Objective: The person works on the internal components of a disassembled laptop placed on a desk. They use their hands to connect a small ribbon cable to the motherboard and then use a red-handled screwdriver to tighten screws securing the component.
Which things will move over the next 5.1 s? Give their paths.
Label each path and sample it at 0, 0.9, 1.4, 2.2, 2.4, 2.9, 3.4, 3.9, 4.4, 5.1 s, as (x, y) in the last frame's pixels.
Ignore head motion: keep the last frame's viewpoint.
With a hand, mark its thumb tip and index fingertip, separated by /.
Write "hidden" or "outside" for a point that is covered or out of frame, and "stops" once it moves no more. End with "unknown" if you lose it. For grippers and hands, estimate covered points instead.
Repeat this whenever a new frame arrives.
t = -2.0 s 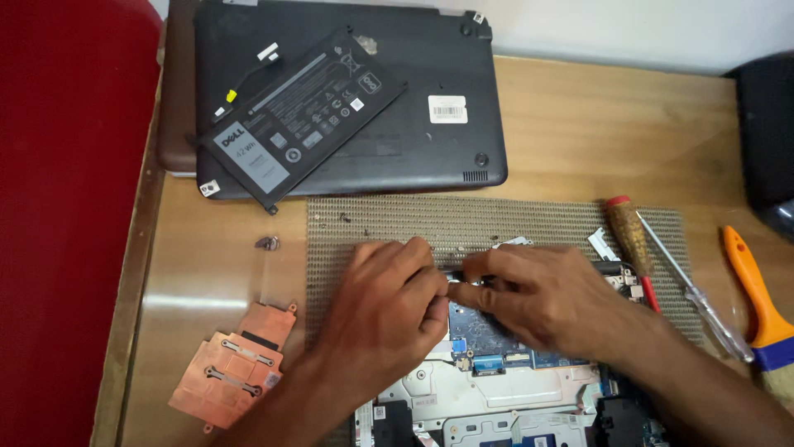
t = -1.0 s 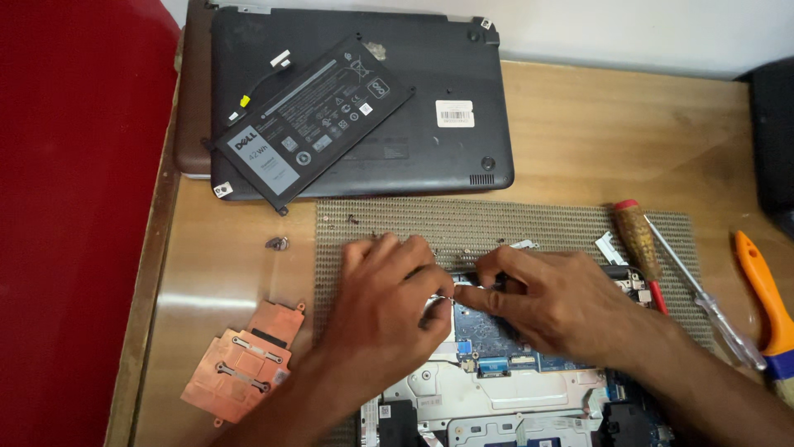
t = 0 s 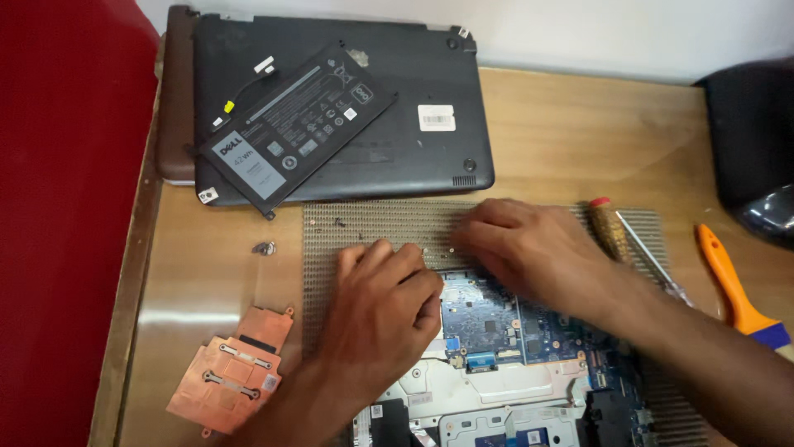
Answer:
red-handled screwdriver: (615, 242) (615, 242) (615, 242) (584, 170) (561, 194) (555, 207) (574, 200) (553, 228) (546, 239) (530, 246)
right hand: (478, 247)/(456, 239) (679, 328)/(687, 296) (642, 321)/(645, 316) (497, 249)/(495, 228) (477, 251)/(473, 235) (468, 251)/(465, 238) (480, 266)/(478, 252) (462, 287)/(458, 275) (457, 294)/(453, 281) (450, 301)/(453, 281)

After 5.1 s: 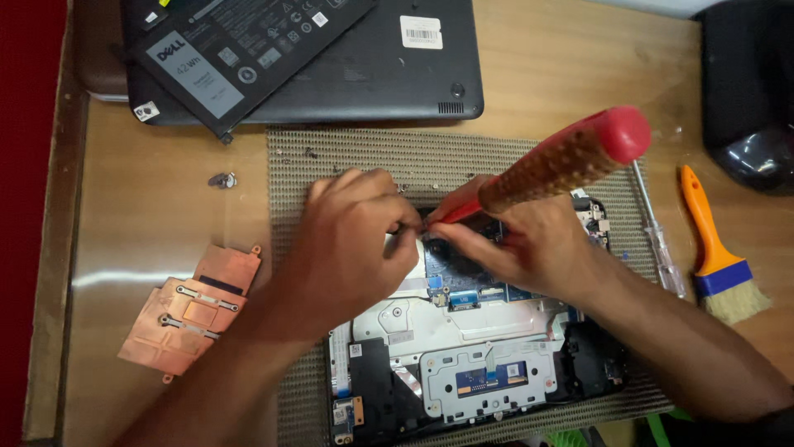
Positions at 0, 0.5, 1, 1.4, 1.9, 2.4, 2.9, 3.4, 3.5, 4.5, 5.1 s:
red-handled screwdriver: (521, 183) (509, 196) (503, 182) (503, 199) (502, 209) (503, 209) (502, 200) (497, 210) (511, 204) (509, 216) (533, 222)
left hand: (408, 233)/(413, 235) (477, 240)/(467, 196) (469, 227)/(462, 209) (411, 229)/(429, 200) (409, 220)/(434, 209) (403, 223)/(435, 215) (406, 218)/(428, 214) (403, 212)/(424, 208) (412, 212)/(428, 209) (400, 219)/(424, 209) (393, 229)/(429, 210)
right hand: (438, 237)/(441, 216) (439, 243)/(440, 222) (544, 253)/(597, 65) (529, 223)/(525, 164) (523, 229)/(533, 182) (526, 230)/(533, 182) (540, 224)/(543, 165) (503, 268)/(498, 166) (520, 280)/(510, 161) (509, 231)/(480, 224) (542, 264)/(509, 235)

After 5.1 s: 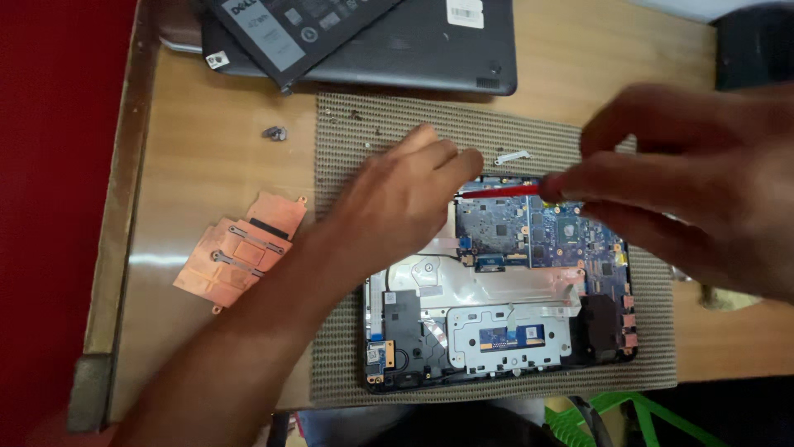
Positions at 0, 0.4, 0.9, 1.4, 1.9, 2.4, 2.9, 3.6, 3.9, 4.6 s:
red-handled screwdriver: (564, 186) (582, 198) (598, 217) (593, 229) (584, 236) (586, 233) (595, 244) (601, 249) (606, 252) (607, 194)
left hand: (432, 188)/(467, 173) (434, 182)/(451, 186) (437, 177)/(447, 187) (440, 187)/(464, 183) (438, 188)/(437, 198) (434, 186)/(436, 195) (444, 202)/(437, 196) (441, 198)/(435, 197) (439, 200)/(434, 199) (444, 194)/(431, 205)
right hand: (578, 214)/(551, 185) (616, 224)/(569, 195) (633, 249)/(589, 205) (611, 281)/(561, 220) (628, 305)/(592, 231) (625, 299)/(572, 213) (615, 264)/(582, 279) (611, 271)/(594, 297) (615, 242)/(622, 291) (637, 203)/(643, 216)

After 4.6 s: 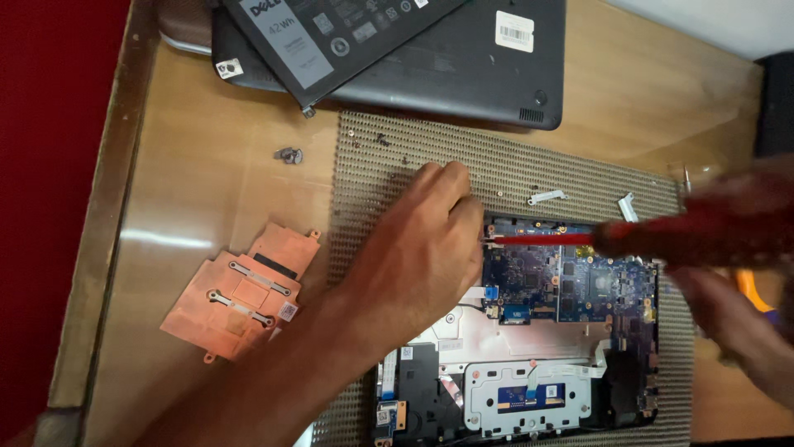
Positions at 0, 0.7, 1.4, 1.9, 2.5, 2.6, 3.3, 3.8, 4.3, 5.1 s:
red-handled screwdriver: (639, 238) (623, 233) (694, 173) (689, 162) (669, 171) (670, 171) (671, 178) (671, 164) (610, 170) (605, 173)
left hand: (474, 236)/(459, 247) (467, 228)/(462, 241) (477, 230)/(455, 248) (462, 228)/(463, 239) (465, 226)/(465, 240) (466, 224)/(465, 240) (471, 228)/(470, 237) (468, 223)/(463, 235) (467, 222)/(461, 239) (471, 218)/(464, 229)
right hand: (672, 254)/(676, 266) (669, 251)/(707, 175) outside/(768, 112) (782, 171)/outside (749, 176)/outside (754, 177)/outside (758, 185)/outside (757, 165)/outside (654, 173)/(661, 146) (513, 245)/(510, 223)

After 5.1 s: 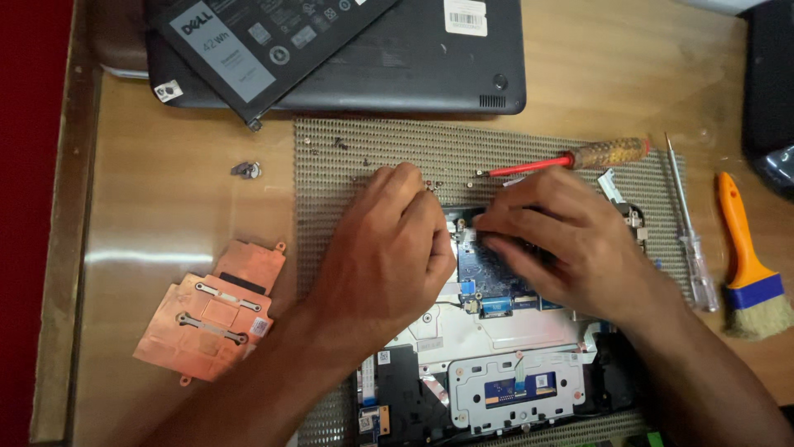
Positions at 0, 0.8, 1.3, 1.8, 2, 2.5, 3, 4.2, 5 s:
left hand: (434, 221)/(427, 233) (438, 227)/(431, 235) (437, 221)/(437, 238) (448, 219)/(440, 239) (455, 221)/(444, 238) (428, 236)/(444, 239) (436, 231)/(439, 241) (438, 231)/(435, 237) (429, 229)/(423, 246)
right hand: (482, 243)/(477, 222) (474, 237)/(475, 227) (495, 211)/(494, 200) (496, 226)/(482, 216) (481, 251)/(476, 233) (465, 243)/(474, 245) (488, 222)/(490, 230) (467, 238)/(470, 238) (463, 235)/(464, 231)

